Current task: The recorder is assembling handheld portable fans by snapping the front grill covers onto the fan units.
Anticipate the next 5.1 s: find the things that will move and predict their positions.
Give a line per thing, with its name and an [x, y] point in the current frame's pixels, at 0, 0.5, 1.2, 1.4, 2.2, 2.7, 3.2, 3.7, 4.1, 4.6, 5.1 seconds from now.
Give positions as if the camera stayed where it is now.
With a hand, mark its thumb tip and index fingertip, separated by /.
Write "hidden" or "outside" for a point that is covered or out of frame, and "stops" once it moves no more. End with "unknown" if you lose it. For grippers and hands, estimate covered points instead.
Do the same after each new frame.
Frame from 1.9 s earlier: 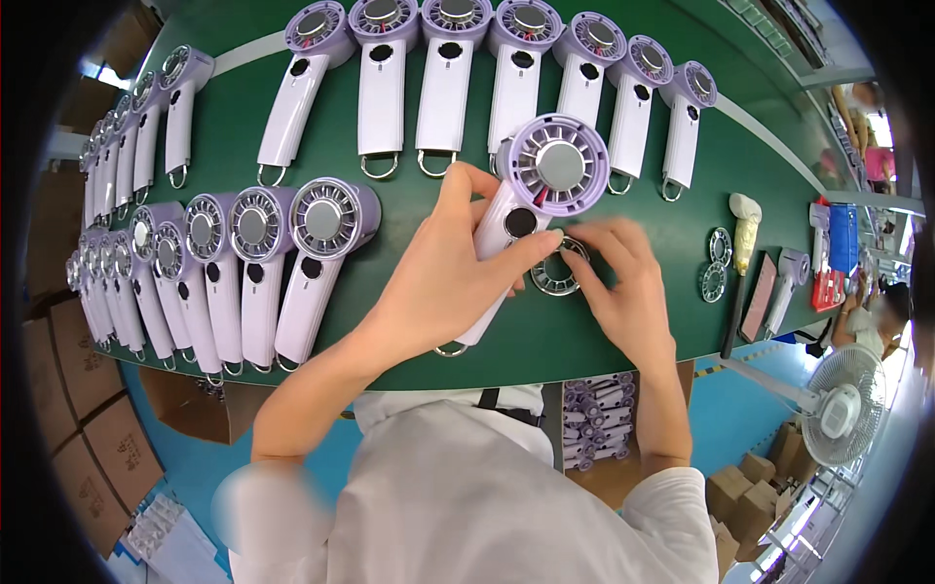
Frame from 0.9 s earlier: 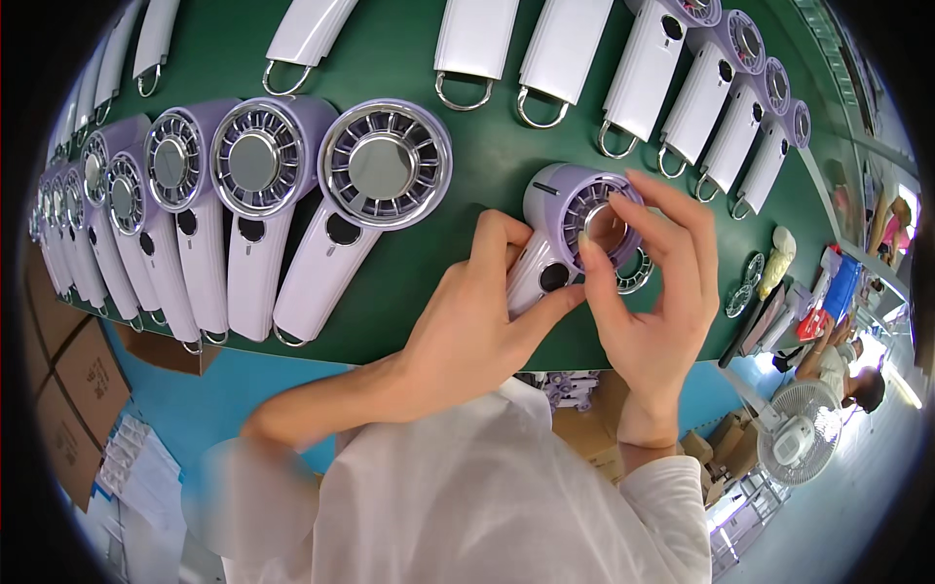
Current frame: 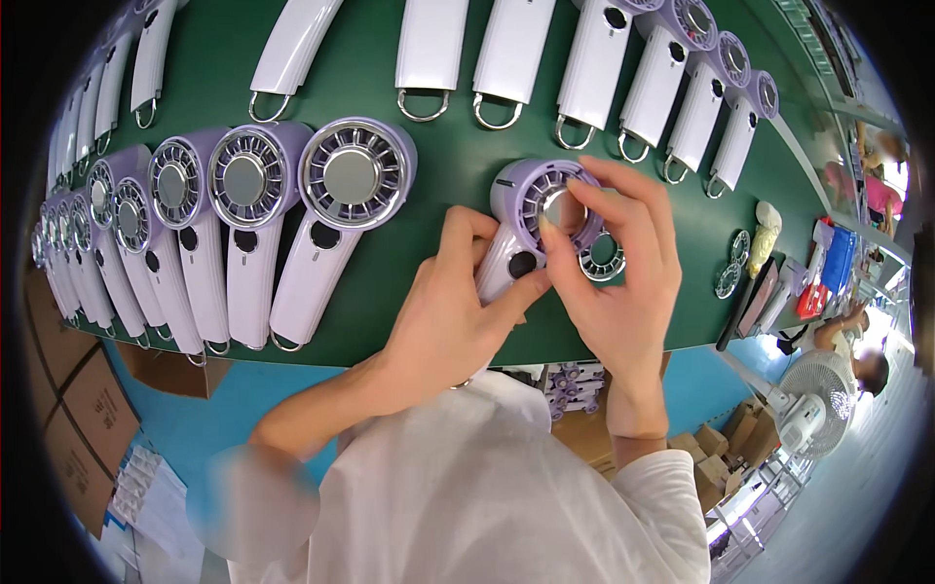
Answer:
lilac handheld fan: [523, 260] [518, 260] [579, 257] [597, 272] [610, 272] [606, 269] [601, 263] hidden outside outside [180, 11]
lilac handheld fan: [295, 32] [295, 32] [295, 32] [295, 32] [295, 32] [295, 32] [295, 32] [295, 32] [295, 32] [295, 32] outside
round chrome grill cover: [600, 254] [600, 254] [673, 267] [664, 257] [670, 276] [671, 279] [645, 246] hidden outside outside hidden
round chrome grill cover: [739, 247] [739, 247] [739, 247] [739, 247] [739, 247] [739, 247] [739, 247] [739, 247] [739, 247] [739, 247] [726, 231]
left hand: [546, 277]/[497, 248] [544, 270]/[496, 242] [588, 267]/[547, 213] [605, 284]/[566, 228] [618, 270]/[567, 245] [621, 272]/[572, 243] [595, 258]/[550, 234] unknown
right hand: [556, 232]/[578, 188] [607, 227]/[632, 168] [692, 268]/[718, 242] [685, 252]/[711, 236] [689, 257]/[714, 252] [689, 261]/[712, 250] [624, 282]/[649, 165] [717, 248]/[736, 144] [665, 234]/[688, 183] [730, 240]/[738, 233] [733, 238]/[744, 226]

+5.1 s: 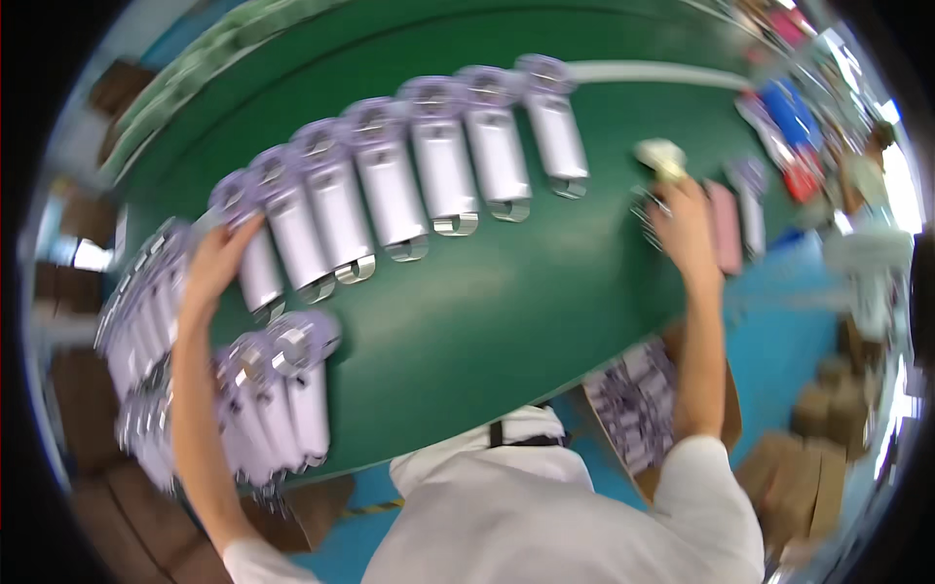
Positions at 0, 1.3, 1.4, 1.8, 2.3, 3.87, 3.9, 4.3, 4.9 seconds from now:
lilac handheld fan: [251, 248] [444, 321] [441, 320] [441, 322] [436, 321] [454, 319] [453, 320] [449, 324] [443, 311]
round chrome grill cover: [650, 204] [504, 331] [504, 331] [504, 331] [504, 331] [443, 314] [444, 314] [464, 306] [452, 268]
left hand: [257, 220]/[247, 234] [480, 314]/[450, 301] [476, 313]/[445, 300] [476, 314]/[443, 303] [472, 312]/[435, 301] [473, 311]/[465, 312] [471, 311]/[462, 312] [470, 316]/[460, 319] [478, 327]/[433, 276]
right hand: [662, 204]/[663, 186] [463, 302]/[464, 215] [458, 301]/[460, 217] [454, 299]/[454, 220] [461, 293]/[458, 208] [491, 270]/[482, 253] [491, 271]/[482, 254] [485, 282]/[476, 215] [484, 285]/[474, 191]

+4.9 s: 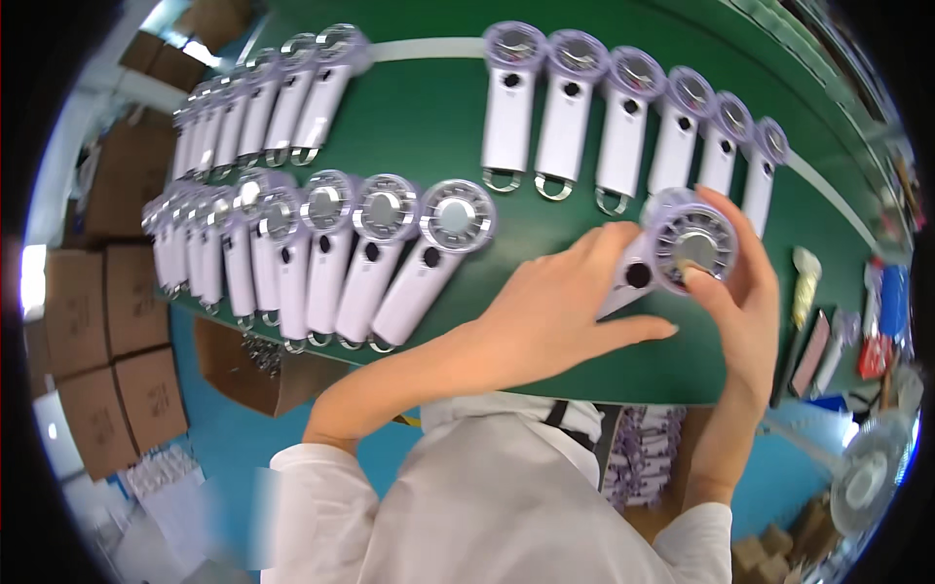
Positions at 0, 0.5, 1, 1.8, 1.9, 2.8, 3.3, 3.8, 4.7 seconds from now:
lilac handheld fan: [636, 274] [380, 47] [348, 85] hidden hidden [378, 78] stops
lilac handheld fan: [510, 95] [510, 95] [510, 95] [510, 86] [507, 72] [648, 282] [635, 281] [630, 276] [625, 271]
round chrome grill cover: [694, 247] outside [353, 39] hidden hidden [384, 33] stops
round chrome grill cover: [763, 319] [763, 319] [763, 319] [740, 300] [737, 299] hidden hidden hidden [736, 284]
left hand: [645, 306]/[625, 235] [411, 46]/[367, 39] [362, 76]/[336, 76] [489, 59]/[456, 69] [483, 41]/[457, 45] [666, 301]/[631, 261] [659, 295]/[618, 258] [653, 291]/[613, 258] [650, 285]/[618, 267]
right hand: [682, 274]/[702, 189] [733, 263]/[736, 233] [785, 304]/[789, 302] [743, 302]/[751, 301] [741, 301]/[748, 296] [682, 274]/[709, 206] [660, 269]/[686, 195] [662, 265]/[686, 196] [743, 293]/[746, 260]

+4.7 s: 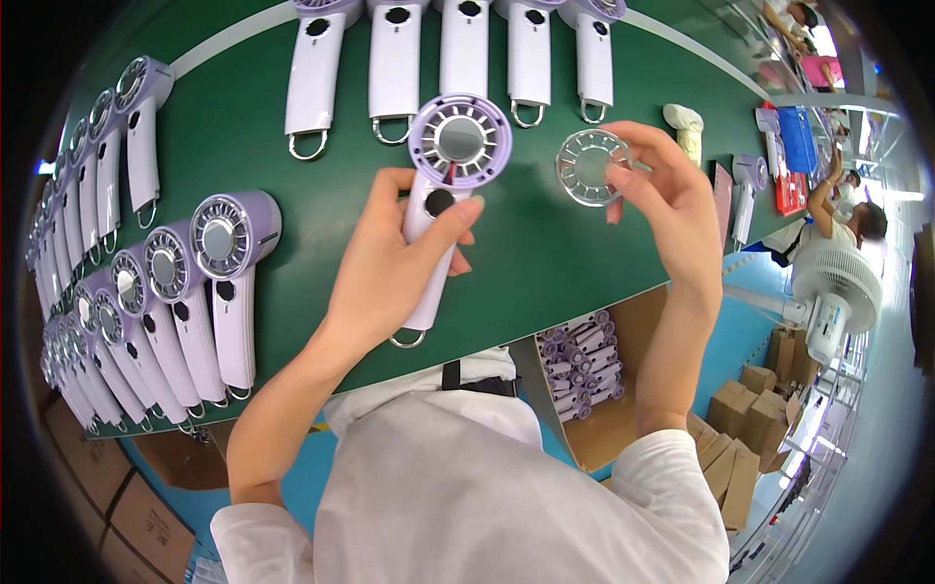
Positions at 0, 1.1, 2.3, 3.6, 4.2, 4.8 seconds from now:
lilac handheld fan: [438, 203] [470, 203] [464, 213] [462, 208] [372, 53] [165, 111]
round chrome grill cover: [593, 166] [511, 181] [493, 167] [499, 164] outside [166, 56]
left hand: [478, 206]/[440, 199] [476, 200]/[458, 207] [457, 185]/[443, 208] [455, 181]/[439, 197] [409, 84]/[305, 27] [186, 77]/[157, 101]
right hand: [609, 174]/[600, 135] [517, 158]/[505, 125] [510, 164]/[495, 79] [479, 187]/[462, 98] [602, 101]/[602, 16] [697, 210]/[728, 220]

